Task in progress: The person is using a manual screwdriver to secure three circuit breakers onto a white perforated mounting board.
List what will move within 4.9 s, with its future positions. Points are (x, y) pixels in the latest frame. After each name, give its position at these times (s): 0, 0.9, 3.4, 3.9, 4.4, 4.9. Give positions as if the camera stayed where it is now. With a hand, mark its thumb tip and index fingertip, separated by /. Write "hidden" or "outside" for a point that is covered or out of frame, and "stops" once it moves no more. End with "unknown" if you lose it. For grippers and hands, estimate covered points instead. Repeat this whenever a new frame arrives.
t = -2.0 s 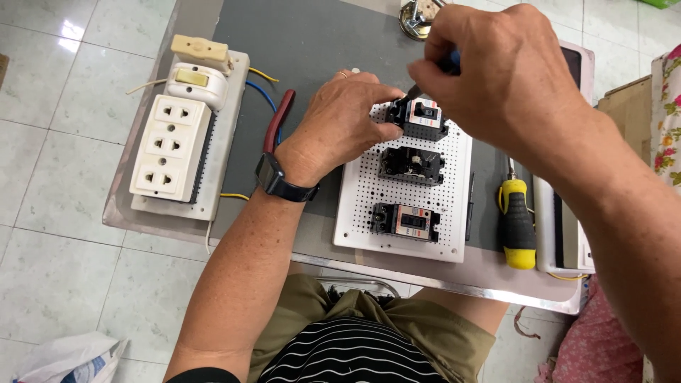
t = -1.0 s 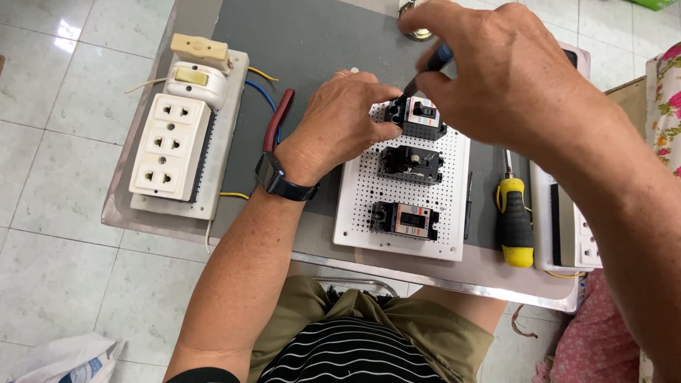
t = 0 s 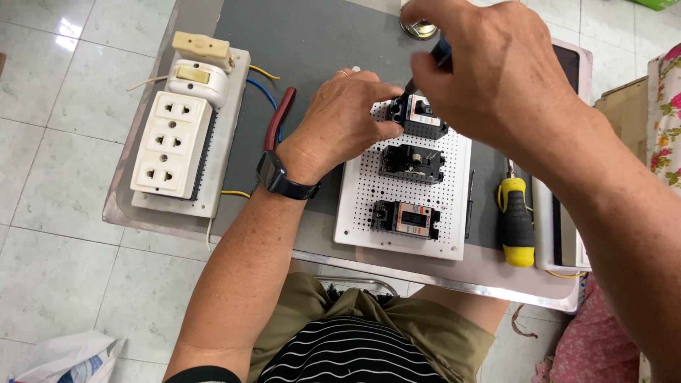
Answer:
right hand: (428, 51)/(412, 15) (437, 74)/(385, 24) unknown

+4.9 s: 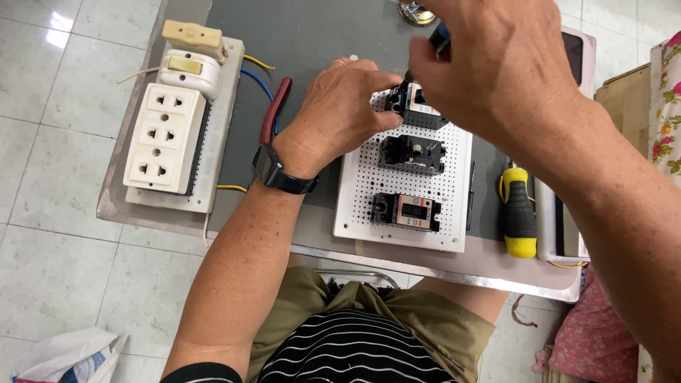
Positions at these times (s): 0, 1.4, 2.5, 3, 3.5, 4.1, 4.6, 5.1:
blue and black screwdriver: (435, 43) (433, 39) hidden (439, 43) (437, 39) (435, 33) (440, 29) (435, 38)
right hand: (435, 30)/(420, 5) (442, 38)/(439, 40) unknown

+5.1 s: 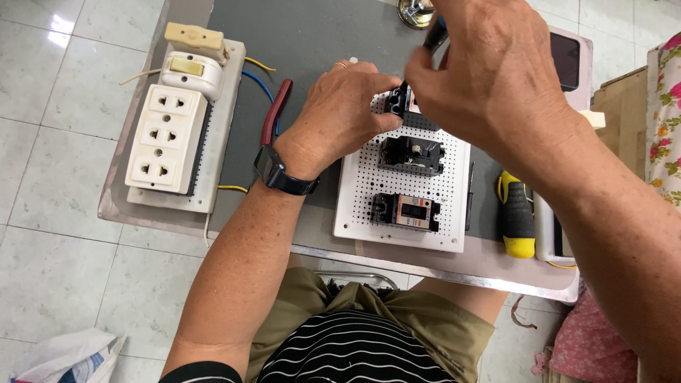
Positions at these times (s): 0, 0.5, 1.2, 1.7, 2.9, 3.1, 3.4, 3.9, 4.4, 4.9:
blue and black screwdriver: (431, 40) (438, 41) (430, 38) (434, 45) (439, 39) (436, 39) (441, 40) (447, 37) stops
right hand: (428, 47)/(433, 16) (428, 34)/(433, 13) (416, 35)/(421, 9) (420, 38)/(424, 12) (429, 44)/outside (425, 36)/(423, 1) (446, 54)/outside (453, 44)/(442, 7) (452, 47)/(438, 2) (452, 42)/(450, 14)

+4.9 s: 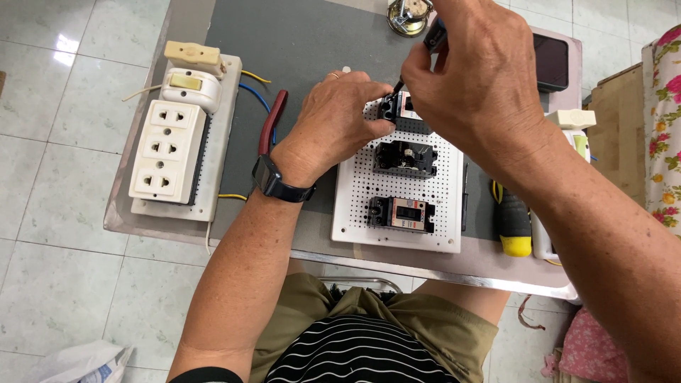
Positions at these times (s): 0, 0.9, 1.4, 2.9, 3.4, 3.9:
blue and black screwdriver: (430, 43) (428, 45) (429, 47) (527, 38) (570, 181) (592, 255)
left hand: (387, 123)/(389, 91) (387, 125)/(389, 90) (388, 124)/(390, 94) (416, 73)/(410, 79) (478, 26)/(479, 28) (382, 187)/(381, 129)
right hand: (434, 50)/(430, 23) (432, 53)/(421, 19) (433, 58)/(408, 3) outside/(580, 15) unknown

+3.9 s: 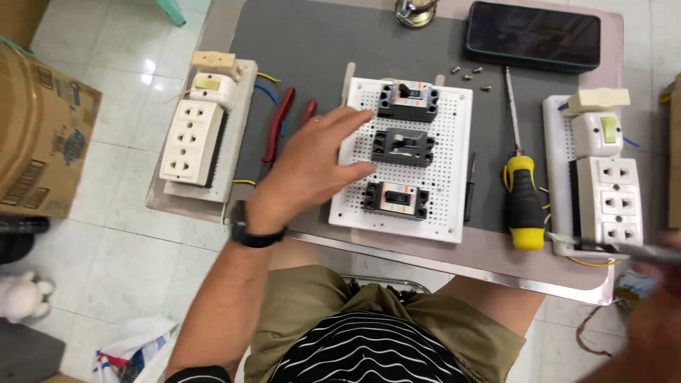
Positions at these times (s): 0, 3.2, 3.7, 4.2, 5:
blue and black screwdriver: (633, 252) hidden hidden hidden (377, 92)
left hand: (372, 167)/(372, 112) (338, 243)/(335, 227) (348, 165)/(359, 152) (377, 157)/(378, 122) (377, 161)/(373, 128)

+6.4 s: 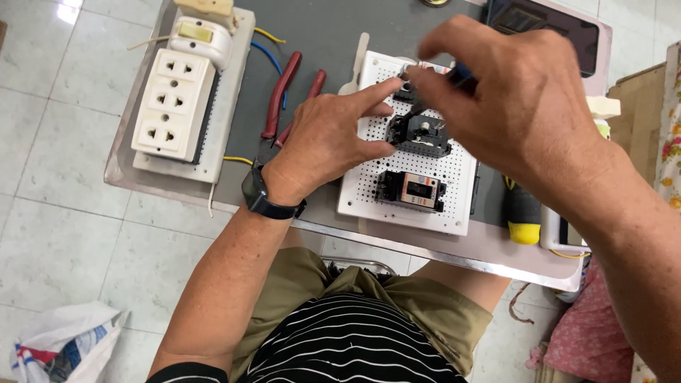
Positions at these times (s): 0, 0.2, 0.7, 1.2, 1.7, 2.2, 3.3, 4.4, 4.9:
blue and black screwdriver: (452, 80) (446, 84) (453, 84) (447, 85) (458, 84) (448, 84) (444, 85) (438, 93) (445, 86)
left hand: (392, 151)/(400, 77) (393, 151)/(400, 76) (391, 151)/(403, 86) (393, 150)/(403, 91) (393, 150)/(402, 92) (393, 150)/(401, 95) (396, 149)/(410, 99) (397, 150)/(414, 101) (397, 150)/(407, 103)
right hand: (416, 70)/(424, 52) (435, 76)/(416, 39) (428, 71)/(425, 61) (433, 78)/(414, 46) (425, 69)/(424, 58) (432, 79)/(417, 47) (435, 82)/(417, 35) (439, 92)/(404, 43) (417, 88)/(417, 36)

